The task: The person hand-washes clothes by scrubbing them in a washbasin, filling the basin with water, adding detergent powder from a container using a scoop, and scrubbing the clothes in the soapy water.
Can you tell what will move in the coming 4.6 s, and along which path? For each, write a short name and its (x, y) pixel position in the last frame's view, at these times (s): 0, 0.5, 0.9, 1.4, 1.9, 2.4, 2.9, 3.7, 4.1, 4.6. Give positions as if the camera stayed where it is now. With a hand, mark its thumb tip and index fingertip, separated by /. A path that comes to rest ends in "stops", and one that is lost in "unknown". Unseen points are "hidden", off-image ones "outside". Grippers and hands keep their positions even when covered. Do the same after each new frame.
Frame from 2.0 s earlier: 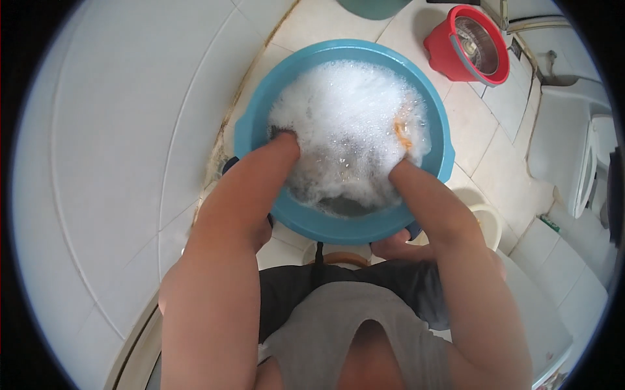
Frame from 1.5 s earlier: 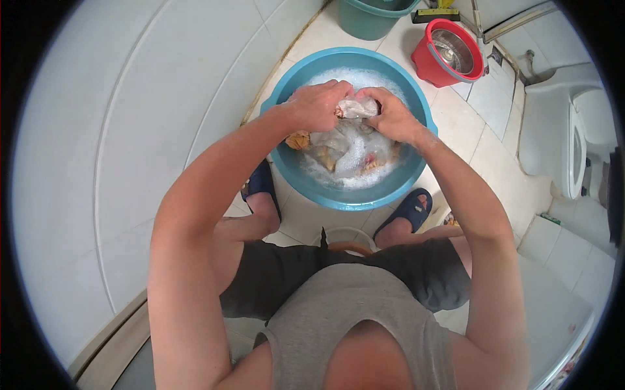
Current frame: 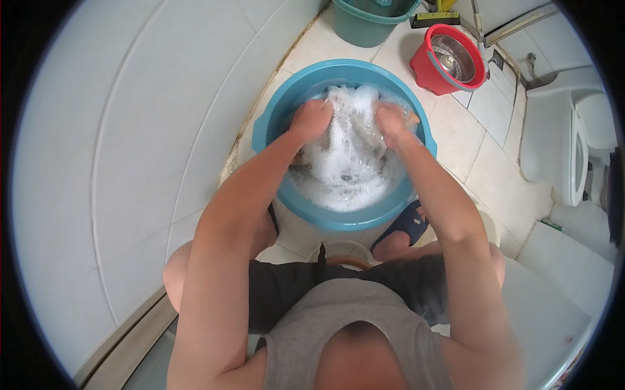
grey patterned garment with yellow trim: (350, 138) (357, 144) (355, 146) (363, 145) (330, 141) (334, 123) (341, 129) (344, 131) (353, 144) (354, 143)
left hand: (340, 104)/(337, 103) (308, 120)/(312, 113) (304, 131)/(316, 104) (351, 153)/(343, 148) (305, 128)/(308, 121) (307, 120)/(310, 119) (332, 121)/(349, 120) (332, 117)/(350, 117) (336, 121)/(351, 134) (342, 129)/(357, 129)
right hand: (375, 109)/(372, 110) (380, 118)/(366, 99) (373, 136)/(355, 117) (353, 170)/(366, 128) (345, 129)/(355, 114) (349, 122)/(354, 127) (351, 127)/(360, 132) (356, 122)/(365, 120) (345, 138)/(349, 138) (371, 130)/(381, 129)

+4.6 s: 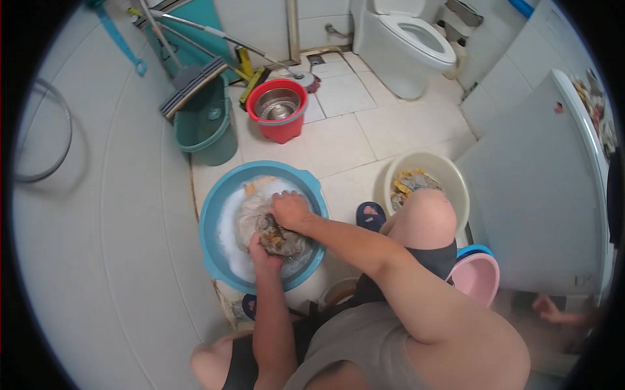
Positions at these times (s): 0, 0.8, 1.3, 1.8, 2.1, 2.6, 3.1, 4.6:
grey patterned garment with yellow trim: (270, 229) (265, 231) (257, 235) (260, 239) (262, 237) (260, 233) (280, 228) (268, 249)
cream plastic basin: (426, 189) (426, 189) (416, 197) (409, 191) (403, 178) (402, 164) stops
stacked pink and blue basins: (474, 276) (474, 276) (474, 276) (474, 276) (474, 276) (474, 276) (467, 281) (353, 90)
left hand: (256, 230)/(266, 220) (250, 229)/(263, 224) (247, 233)/(259, 230) (249, 235)/(260, 230) (251, 235)/(262, 231) (250, 231)/(259, 228) (269, 225)/(280, 221) (258, 246)/(266, 245)
right hand: (269, 213)/(275, 205) (473, 219)/(472, 221) (450, 215)/(451, 219) (442, 218)/(442, 219) (430, 207)/(428, 209) (465, 277)/(465, 283) (436, 325)/(431, 322) (369, 105)/(368, 108)

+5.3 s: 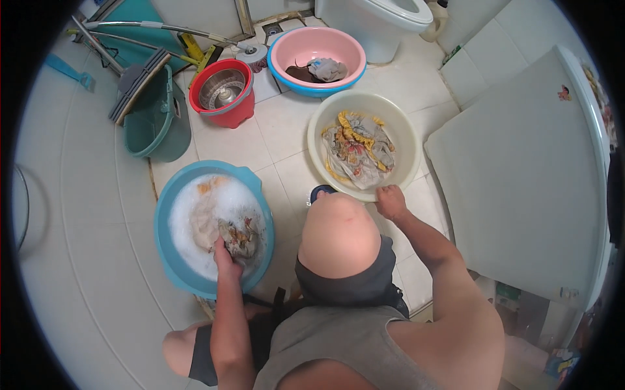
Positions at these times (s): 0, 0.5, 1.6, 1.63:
grey patterned garment with yellow trim: (228, 232) (237, 226) (215, 231) (212, 230)
cream plastic basin: (362, 145) (381, 161) (330, 196) (330, 196)
right hand: (375, 203)/(380, 195) (401, 220)/(399, 219) (211, 252)/(219, 244) (208, 256)/(216, 245)

